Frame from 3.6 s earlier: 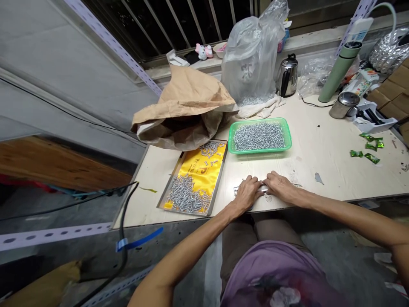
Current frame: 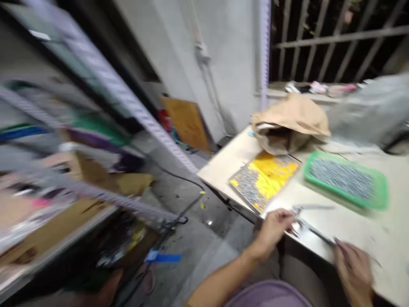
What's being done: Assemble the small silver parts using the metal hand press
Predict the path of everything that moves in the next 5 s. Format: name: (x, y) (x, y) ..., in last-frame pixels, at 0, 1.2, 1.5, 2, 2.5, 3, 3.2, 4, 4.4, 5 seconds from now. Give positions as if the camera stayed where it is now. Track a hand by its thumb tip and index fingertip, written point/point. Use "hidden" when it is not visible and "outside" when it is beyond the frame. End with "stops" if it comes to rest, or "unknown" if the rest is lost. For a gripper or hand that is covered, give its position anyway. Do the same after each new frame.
metal hand press: hidden (303, 226) (303, 227) (300, 226) (301, 226) (300, 227) (300, 227) (314, 229) (310, 228) (296, 223)
left hand: (304, 222)/(300, 222) (298, 233)/(290, 234) (299, 234)/(292, 236) (298, 234)/(291, 237) (295, 233)/(293, 235) (294, 233)/(292, 235) (294, 232)/(292, 235) (318, 236)/(320, 228) (319, 237)/(317, 235) (288, 204)/(287, 203)

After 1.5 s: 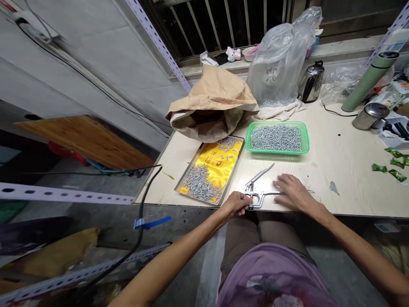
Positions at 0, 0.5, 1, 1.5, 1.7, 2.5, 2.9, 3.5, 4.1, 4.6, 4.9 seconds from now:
metal hand press: (257, 193) (256, 193) (256, 193) (256, 194) (255, 194) (266, 189) (264, 190) (250, 193) (254, 188) stops
left hand: (255, 201)/(249, 206) (255, 201)/(248, 207) (252, 201)/(250, 204) (251, 201)/(249, 204) (251, 201)/(249, 204) (270, 193)/(271, 186) (271, 193)/(270, 192) (237, 181)/(237, 180) (216, 181)/(219, 182) (224, 187)/(226, 188) (250, 216)/(255, 218)
right hand: (275, 196)/(272, 184) (273, 196)/(264, 171) (272, 196)/(266, 175) (275, 197)/(268, 173) (275, 196)/(270, 178) (275, 192)/(274, 188) (274, 191)/(274, 194) (269, 201)/(267, 184) (255, 197)/(251, 196) (249, 198)/(248, 201) (248, 197)/(247, 200)

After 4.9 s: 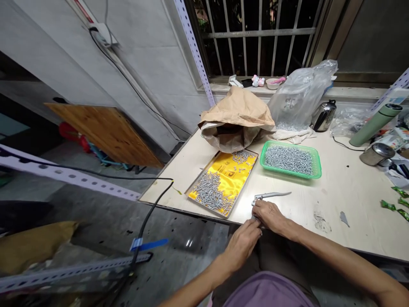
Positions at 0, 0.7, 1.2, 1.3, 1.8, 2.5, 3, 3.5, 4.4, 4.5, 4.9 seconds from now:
metal hand press: (261, 206) (265, 204) (265, 209) (265, 209) (267, 210) stops
left hand: (259, 235)/(263, 238) (256, 234)/(258, 235) (256, 229)/(259, 228) (254, 219)/(258, 219) (257, 210)/(255, 216) (261, 215)/(255, 221) (262, 220)/(255, 224) (262, 220)/(256, 224) (262, 220)/(257, 223) (263, 220)/(257, 223) (264, 215)/(263, 214)
right hand: (257, 214)/(255, 217) (256, 211)/(254, 217) (300, 150)/(296, 145) (297, 158)/(294, 150) (282, 216)/(277, 215) (281, 215)/(278, 218) (283, 217)/(278, 218) (280, 190)/(278, 195) (279, 220)/(275, 194) (279, 218)/(276, 197) (279, 215)/(277, 201)

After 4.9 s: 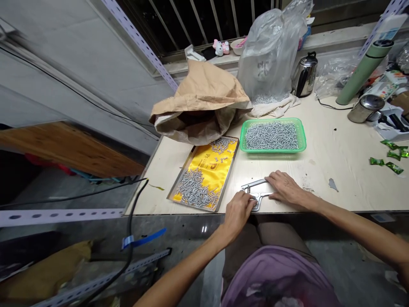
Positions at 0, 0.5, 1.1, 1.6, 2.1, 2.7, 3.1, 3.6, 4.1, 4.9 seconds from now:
metal hand press: (255, 194) (262, 190) (263, 192) (254, 195) (246, 194) (248, 199) (252, 196) (252, 194) (251, 196) (254, 197)
left hand: (254, 199)/(253, 198) (265, 199)/(265, 184) (266, 196)/(266, 186) (286, 217)/(282, 200) (285, 215)/(285, 197) (214, 188)/(216, 192) (215, 184)/(218, 185) (269, 207)/(274, 203) (271, 207)/(275, 204) (249, 199)/(245, 204)

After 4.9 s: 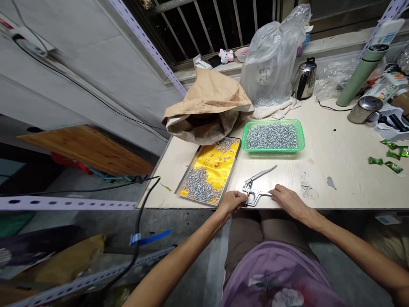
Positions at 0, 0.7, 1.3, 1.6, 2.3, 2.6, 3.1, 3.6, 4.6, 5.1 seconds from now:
metal hand press: (254, 193) (254, 193) (254, 193) (254, 193) (261, 187) (262, 188) (255, 182) (250, 190) stops
left hand: (249, 196)/(245, 200) (249, 199)/(245, 203) (250, 200)/(245, 203) (250, 200)/(245, 203) (267, 195)/(269, 177) (267, 195)/(267, 186) (267, 191)/(268, 182) (283, 211)/(280, 193) (208, 182)/(211, 186) (231, 190)/(235, 189)
right hand: (273, 196)/(271, 198) (272, 197)/(270, 196) (269, 200)/(262, 173) (269, 198)/(264, 176) (271, 198)/(266, 180) (272, 191)/(271, 187) (271, 185)/(270, 178) (256, 175)/(257, 178) (262, 152)/(259, 149) (266, 194)/(263, 192)

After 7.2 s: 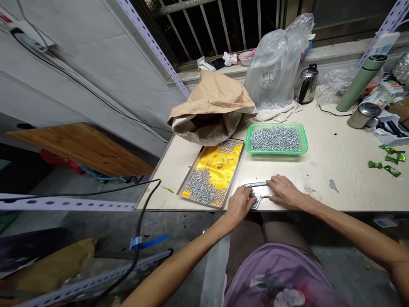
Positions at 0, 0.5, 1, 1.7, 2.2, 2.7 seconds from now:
metal hand press: (257, 195) (265, 191) (262, 192) (253, 190) stops
left hand: (253, 196)/(253, 192) (268, 201)/(270, 186) (268, 197)/(266, 195) (281, 209)/(280, 194) (273, 204)/(276, 195) (226, 182)/(227, 185)
right hand: (270, 197)/(267, 187) (274, 202)/(272, 187) (272, 195)/(273, 199) (262, 172)/(260, 171) (233, 172)/(232, 175) (268, 151)/(263, 144)

